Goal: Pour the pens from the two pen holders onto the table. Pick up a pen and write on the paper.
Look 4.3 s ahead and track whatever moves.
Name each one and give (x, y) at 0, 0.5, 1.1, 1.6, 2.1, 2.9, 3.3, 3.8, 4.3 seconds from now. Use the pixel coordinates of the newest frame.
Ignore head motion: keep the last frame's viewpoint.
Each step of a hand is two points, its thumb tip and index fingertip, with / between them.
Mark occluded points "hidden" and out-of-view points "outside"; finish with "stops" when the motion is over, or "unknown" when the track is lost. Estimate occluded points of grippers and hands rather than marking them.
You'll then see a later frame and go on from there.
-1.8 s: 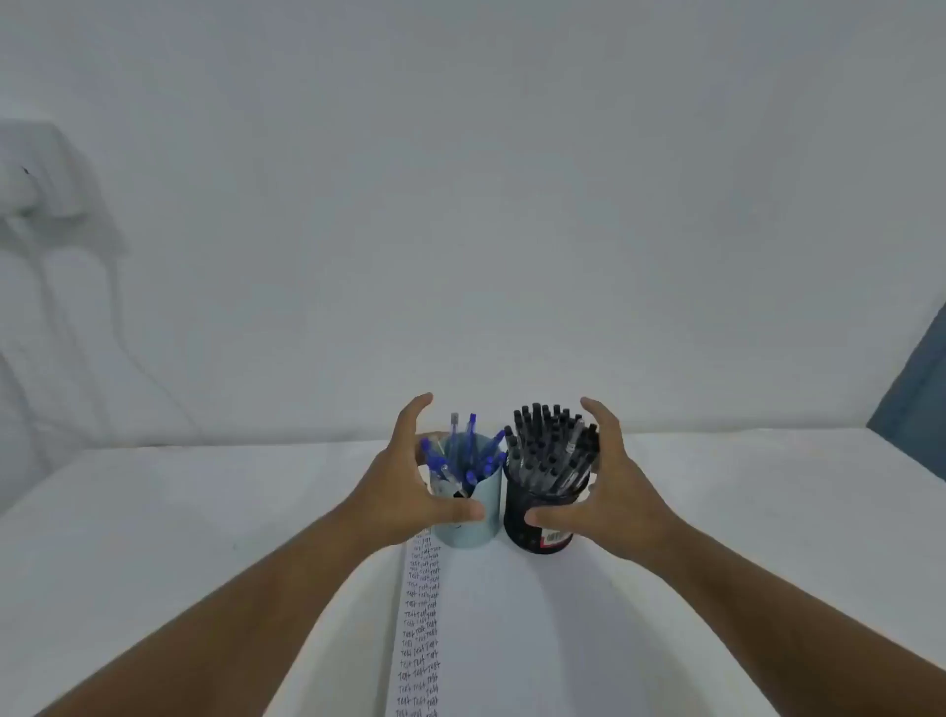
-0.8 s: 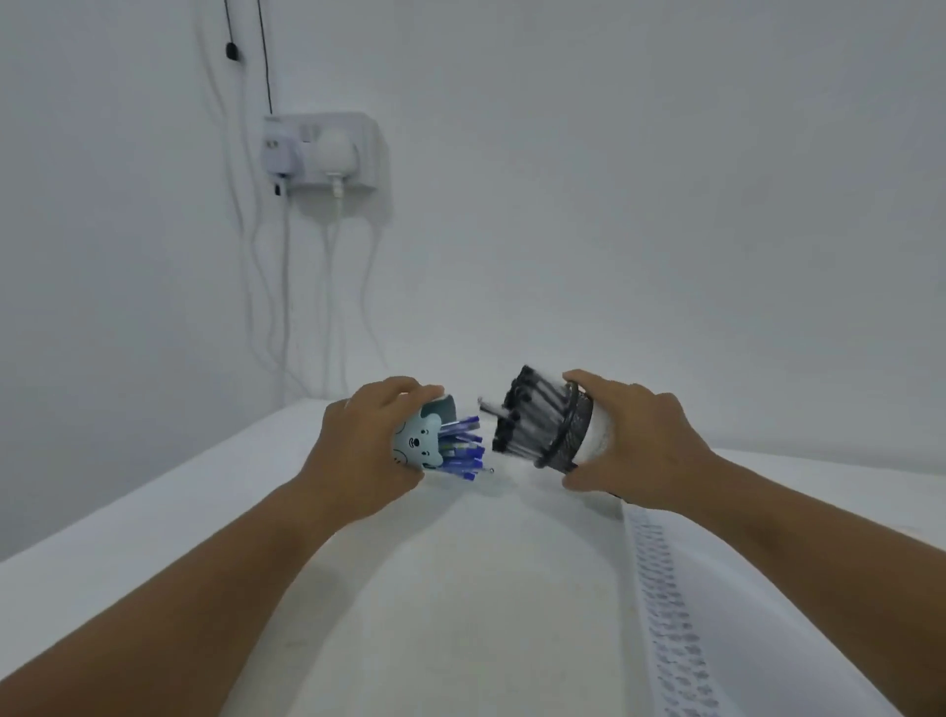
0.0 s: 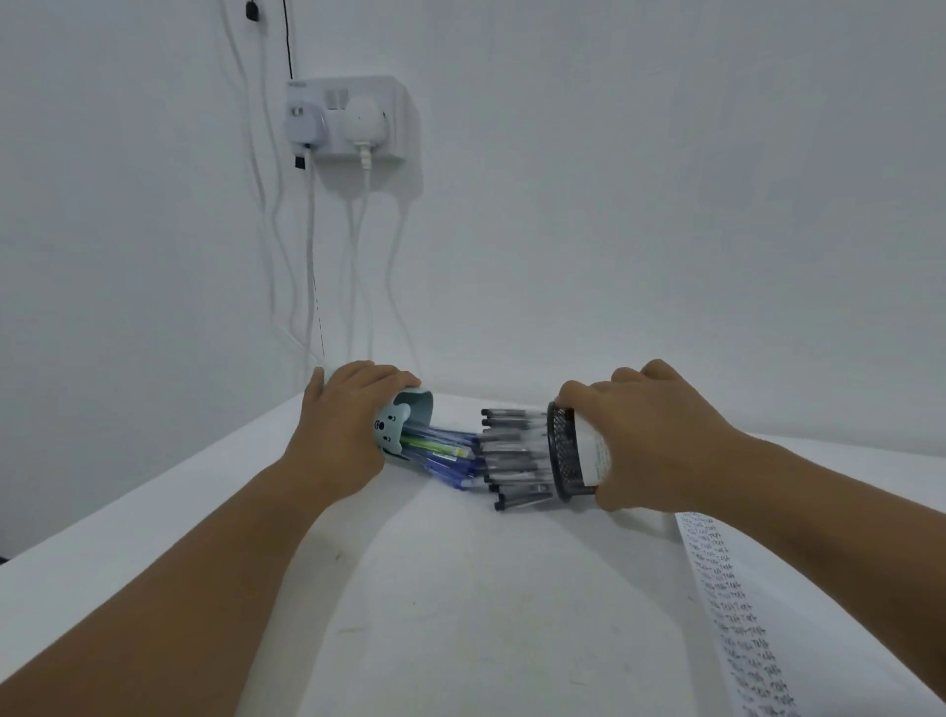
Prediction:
light blue bear pen holder: (387, 420) (335, 403) (300, 370) (490, 403) (510, 433) (773, 403) (828, 446) (817, 444) (803, 437)
black mesh pen holder: (582, 451) (609, 463) (644, 485) (639, 487) (726, 510) outside outside (941, 471) (928, 468)
bunch of blue pens: (439, 452) (425, 456) (419, 467) stops
bunch of black pens: (517, 457) (532, 469) (546, 481) (557, 485) (631, 495) stops
left hand: (370, 448)/(407, 385) (342, 438)/(364, 372) (317, 415)/(333, 338) (494, 473)/(528, 370) (514, 500)/(543, 399) (807, 417)/(744, 339) (866, 449)/(797, 388) (801, 500)/(750, 423) (771, 502)/(746, 443)
right hand: (585, 485)/(562, 404) (634, 482)/(587, 419) (637, 531)/(616, 435) (636, 534)/(621, 443) (752, 556)/(693, 461) (931, 461)/outside outside (916, 545)/outside (912, 547)/outside

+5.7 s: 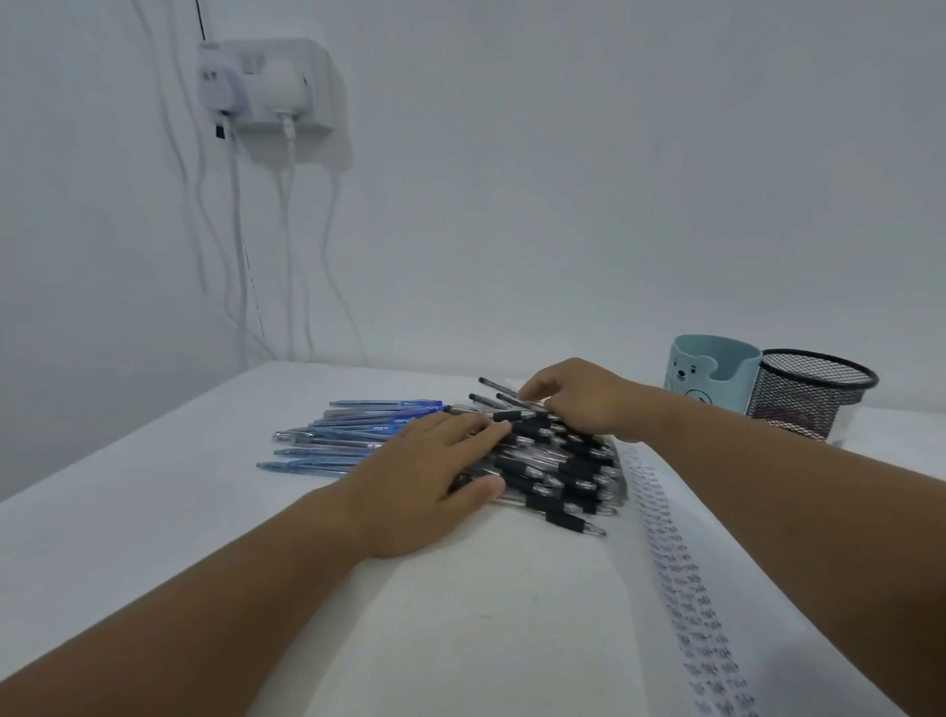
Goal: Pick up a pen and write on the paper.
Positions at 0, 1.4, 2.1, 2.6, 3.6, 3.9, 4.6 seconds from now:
bunch of black pens: (538, 458) (494, 448) stops
blue ballpoint pen: hidden (364, 379) (639, 434) (750, 426) (826, 475) (836, 476) (716, 412)
left hand: (502, 480)/(509, 420) (334, 321)/(356, 363) (571, 365)/(607, 406) (652, 409)/(665, 442) (650, 528)/(637, 502) (654, 529)/(637, 503) (659, 534)/(639, 501)
right hand: (563, 403)/(525, 404) (469, 483)/(468, 468) (723, 508)/(714, 468) (729, 503)/(781, 540) (739, 500)/(744, 508) (739, 501)/(748, 510) (652, 441)/(661, 450)

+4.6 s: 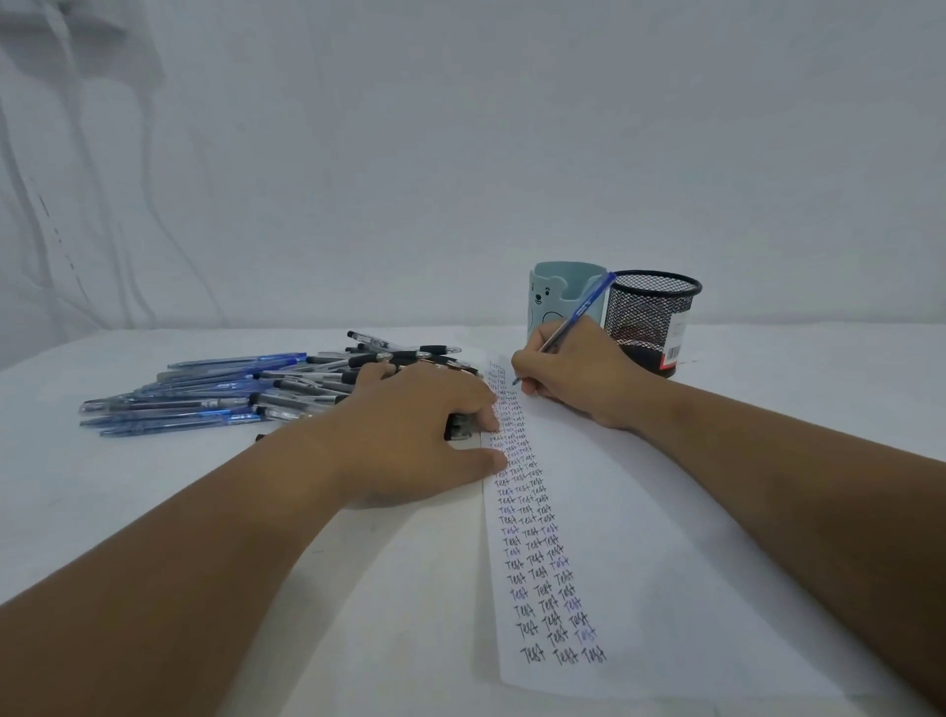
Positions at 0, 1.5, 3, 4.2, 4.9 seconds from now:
blue ballpoint pen: (566, 328) (556, 330) (596, 205) (801, 398) (819, 390)
left hand: (508, 446)/(494, 420) (479, 403)/(494, 403) (505, 426)/(495, 402) (566, 449)/(533, 415) (408, 406)/(426, 386)
right hand: (512, 364)/(520, 371) (511, 367)/(523, 376) (541, 201)/(582, 261) (799, 394)/(771, 397) (662, 377)/(635, 375)

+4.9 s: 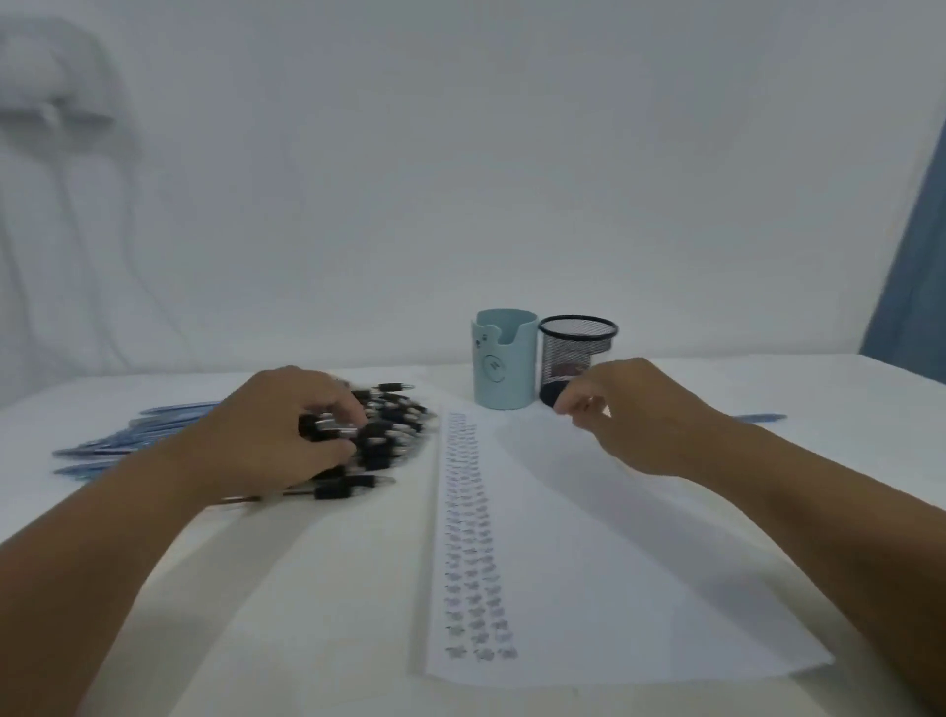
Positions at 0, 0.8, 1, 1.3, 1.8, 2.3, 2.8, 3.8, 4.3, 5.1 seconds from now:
clear pen with black grip: hidden (320, 369) (383, 388) (434, 396) (471, 392) (513, 374) (518, 371) (516, 373) (515, 373) (525, 363)
left hand: (353, 446)/(366, 427) (312, 342)/(320, 359) (360, 373)/(352, 365) (401, 413)/(389, 421) (440, 417)/(434, 398) (446, 471)/(459, 458) (450, 490)/(456, 456) stops
right hand: (578, 412)/(556, 412) (437, 446)/(425, 445) (450, 389)/(423, 406) (493, 354)/(448, 370) (448, 370)/(436, 402) (473, 406)/(475, 407) (474, 403)/(478, 408) (473, 408)/(477, 414) (478, 410)/(481, 416) (481, 376)/(487, 402)

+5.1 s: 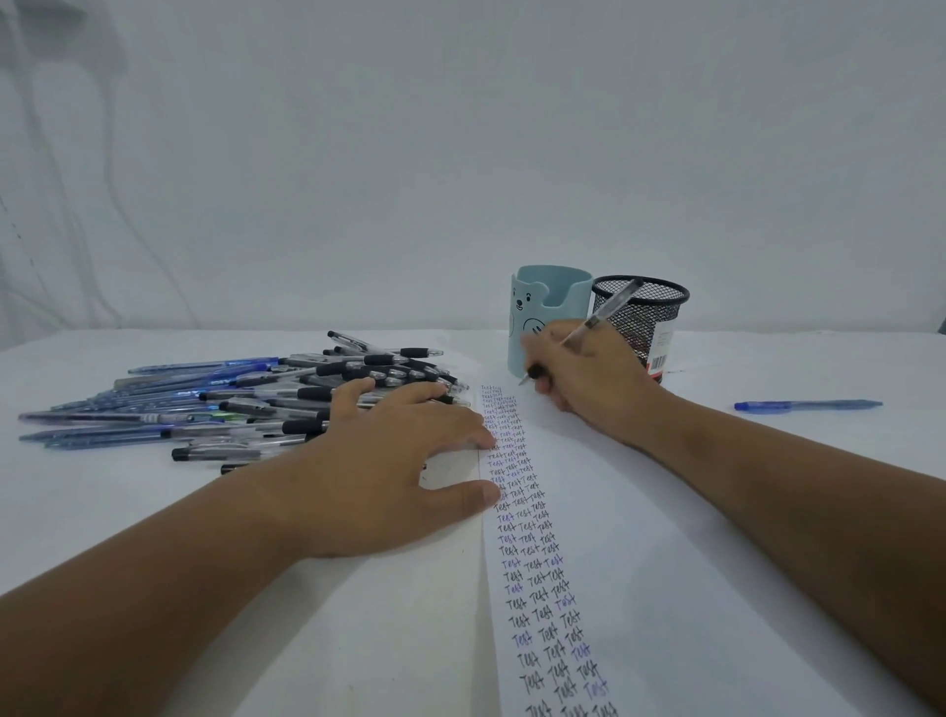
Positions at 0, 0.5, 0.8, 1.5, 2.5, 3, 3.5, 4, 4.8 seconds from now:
clear pen with black grip: (581, 330) (624, 323) (706, 368) (937, 487) hidden hidden hidden hidden outside
blue ballpoint pen: hidden hidden hidden hidden hidden hidden (148, 403) (245, 324) (554, 321)
left hand: (500, 489)/(503, 438) (524, 489)/(500, 439) (522, 478)/(516, 430) (552, 527)/(551, 470) (79, 420)/(163, 409) (167, 411)/(168, 393) (174, 423)/(186, 415) (202, 314)/(244, 330) (480, 373)/(469, 337)
right hand: (526, 343)/(532, 374) (591, 316)/(593, 343) (689, 363)/(679, 397) (871, 481)/(842, 458) (455, 463)/(450, 465) (459, 461)/(450, 464) (459, 460)/(448, 462) (457, 433)/(442, 437) (510, 317)/(561, 314)

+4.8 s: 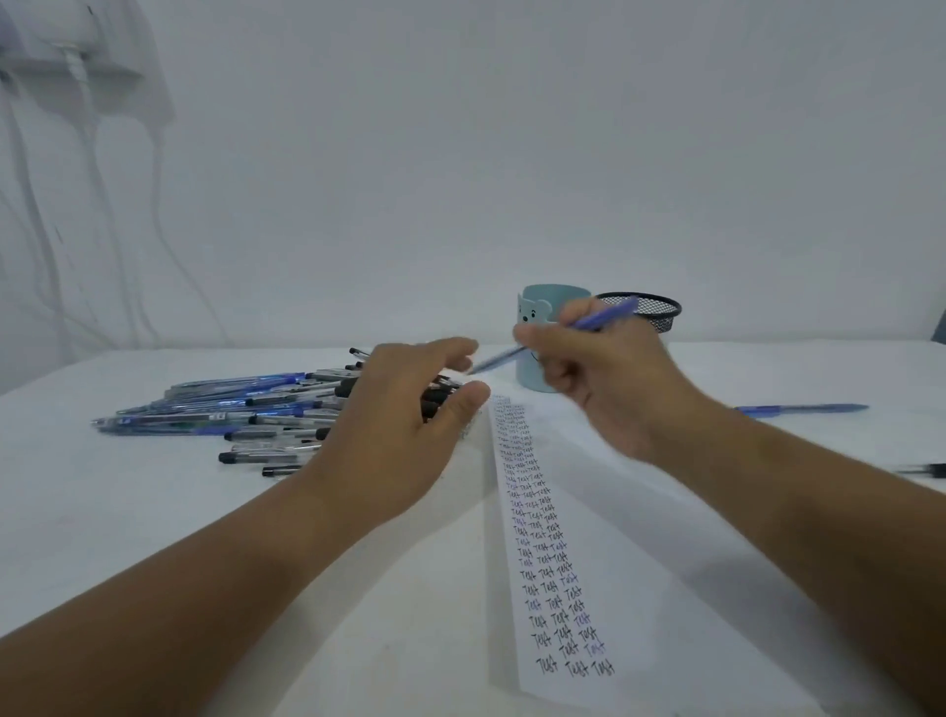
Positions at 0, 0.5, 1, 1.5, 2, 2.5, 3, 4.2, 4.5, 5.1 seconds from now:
blue ballpoint pen: (554, 334) (573, 339) (571, 355) (567, 358) (568, 357) (568, 358) (571, 357) (661, 395) (713, 391) (794, 417)
left hand: (490, 381)/(480, 349) (516, 477)/(508, 443) (516, 478)/(509, 442) (517, 478)/(512, 439) (516, 476)/(512, 442) (517, 477)/(512, 440) (514, 475)/(513, 439) (516, 471)/(527, 422) (546, 493)/(543, 460) (545, 508)/(539, 472)
right hand: (516, 331)/(560, 328) (516, 367)/(536, 373) (519, 384)/(526, 391) (520, 390)/(524, 398) (521, 387)/(526, 394) (522, 389)/(529, 395) (526, 386)/(533, 394) (629, 388)/(624, 404) (693, 389)/(668, 395) (792, 412)/(764, 397)

